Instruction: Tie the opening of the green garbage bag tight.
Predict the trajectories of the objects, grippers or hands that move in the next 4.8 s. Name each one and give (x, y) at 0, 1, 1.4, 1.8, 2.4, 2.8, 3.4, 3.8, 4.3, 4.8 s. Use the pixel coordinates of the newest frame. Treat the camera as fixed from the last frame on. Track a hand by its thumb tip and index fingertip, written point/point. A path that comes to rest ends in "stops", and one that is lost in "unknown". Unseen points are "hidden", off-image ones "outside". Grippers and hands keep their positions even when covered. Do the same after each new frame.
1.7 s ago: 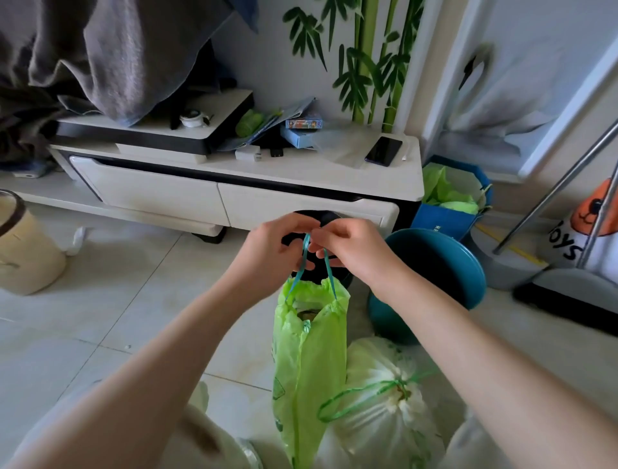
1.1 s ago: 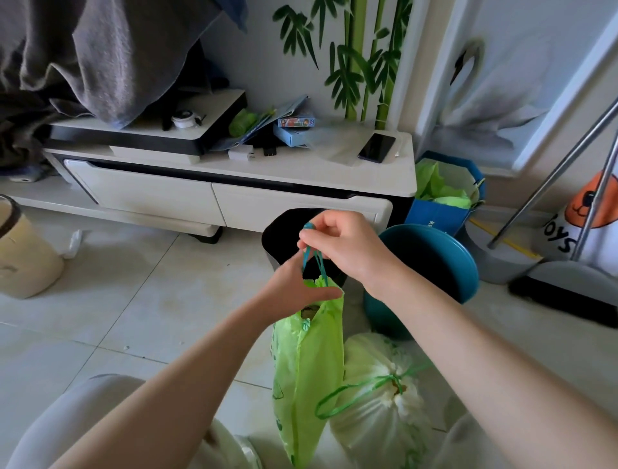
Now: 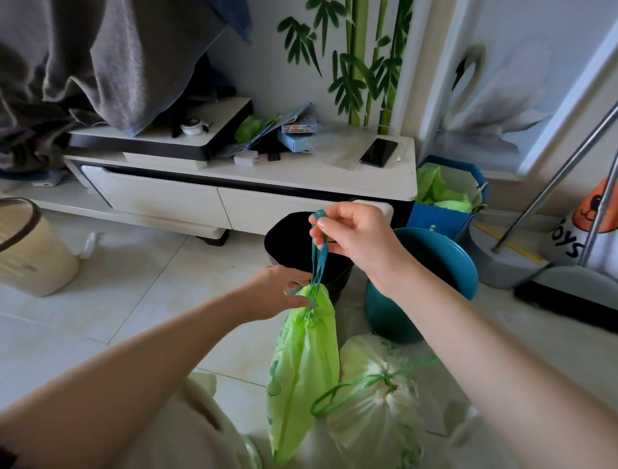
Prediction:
green garbage bag: (303, 367) (298, 379) (300, 382) (297, 372) (299, 374) (300, 361) (299, 363) (287, 349) (283, 328) (285, 337)
left hand: (310, 300)/(315, 277) (320, 296)/(320, 302) (332, 302)/(326, 318) (316, 279)/(315, 298) (309, 282)/(313, 296) (314, 273)/(315, 279) (304, 269)/(309, 266) (299, 260)/(299, 258) (309, 243)/(302, 245) (302, 252)/(299, 248)
right hand: (323, 222)/(312, 225) (365, 200)/(357, 207) (362, 206)/(358, 206) (322, 278)/(325, 290) (316, 281)/(317, 293) (326, 268)/(324, 276) (307, 274)/(306, 277) (311, 276)/(303, 277) (314, 252)/(307, 249) (326, 224)/(337, 254)

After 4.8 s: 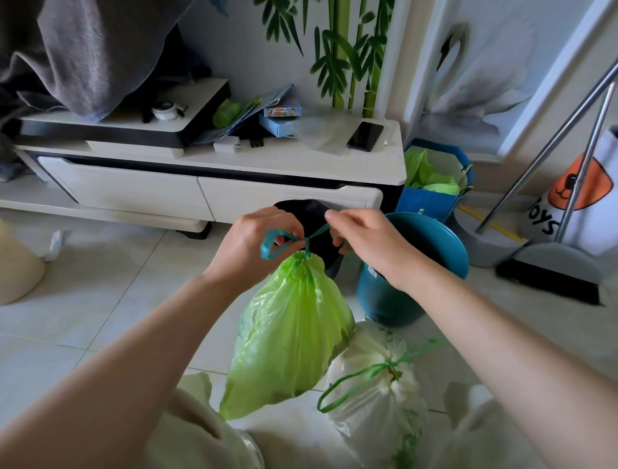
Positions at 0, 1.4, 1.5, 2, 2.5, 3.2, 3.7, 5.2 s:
green garbage bag: (290, 334) (285, 353) (284, 355) (273, 353) (282, 363) (275, 364) (283, 362) (283, 364)
left hand: (302, 243)/(299, 239) (229, 265)/(226, 269) (219, 261)/(219, 266) (242, 211)/(223, 218) (265, 233)/(251, 240) (281, 234)/(290, 260) (308, 237)/(306, 240) (315, 241)/(320, 245)
right hand: (328, 211)/(339, 243) (377, 267)/(382, 281) (380, 267)/(381, 279) (376, 234)/(366, 234) (314, 284)/(329, 294) (291, 246)/(297, 255) (336, 277)/(329, 274) (398, 398)/(380, 395)

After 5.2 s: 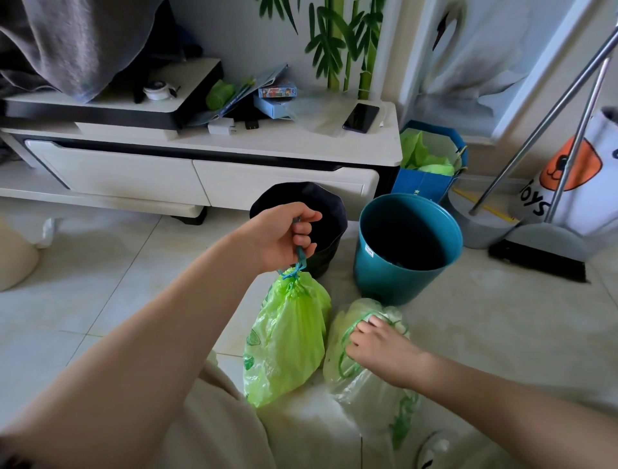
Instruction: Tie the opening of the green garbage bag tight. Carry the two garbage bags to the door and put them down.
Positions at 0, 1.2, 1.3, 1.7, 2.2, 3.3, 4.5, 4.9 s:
green garbage bag: (286, 334) (423, 338) (458, 337) (609, 322) outside hidden hidden hidden
white garbage bag with green drawstring: (370, 372) (484, 385) (520, 381) outside outside hidden hidden hidden
left hand: (315, 215)/(321, 219) (530, 206)/(502, 224) (577, 201)/(547, 217) outside outside unknown
right hand: (395, 367)/(378, 365) (574, 253)/(576, 259) (612, 247)/outside outside outside unknown

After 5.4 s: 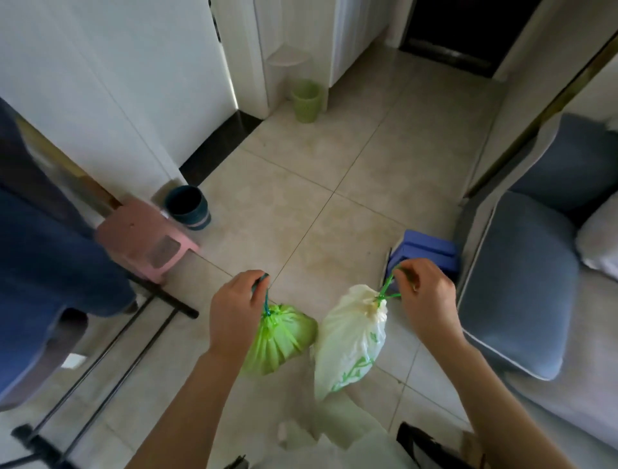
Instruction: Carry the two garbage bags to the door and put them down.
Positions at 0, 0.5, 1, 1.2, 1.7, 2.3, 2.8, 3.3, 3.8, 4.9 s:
green garbage bag: (279, 337) (305, 152) (336, 59) (354, 38) outside outside outside outside outside outside
white garbage bag with green drawstring: (350, 338) (367, 171) (393, 64) (406, 39) outside outside outside outside outside outside
left hand: (266, 280)/(262, 279) (289, 120)/(289, 121) (334, 36)/(335, 36) (356, 13)/(355, 13) outside outside outside outside outside outside
right hand: (400, 273)/(398, 275) (396, 132)/(395, 133) (428, 31)/(426, 33) (437, 8)/(436, 10) outside outside outside outside outside outside

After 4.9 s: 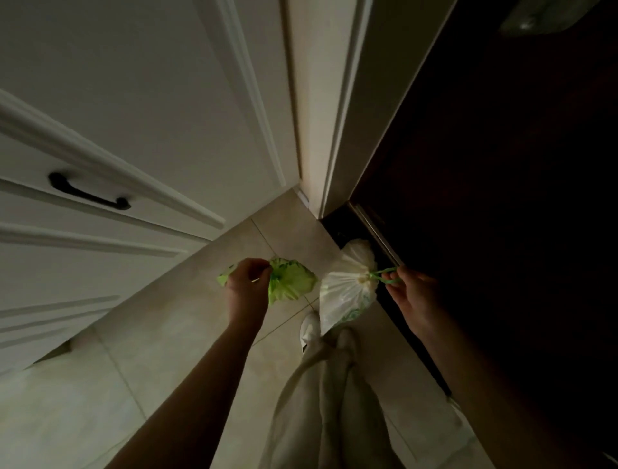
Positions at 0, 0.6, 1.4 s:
green garbage bag: (285, 279) (299, 216) (292, 208)
white garbage bag with green drawstring: (348, 286) (338, 236) (322, 226)
left hand: (270, 270)/(271, 264) (282, 186)/(283, 182) (279, 195)/(279, 189)
right hand: (397, 270)/(391, 274) (368, 184)/(362, 185) (348, 195)/(347, 197)

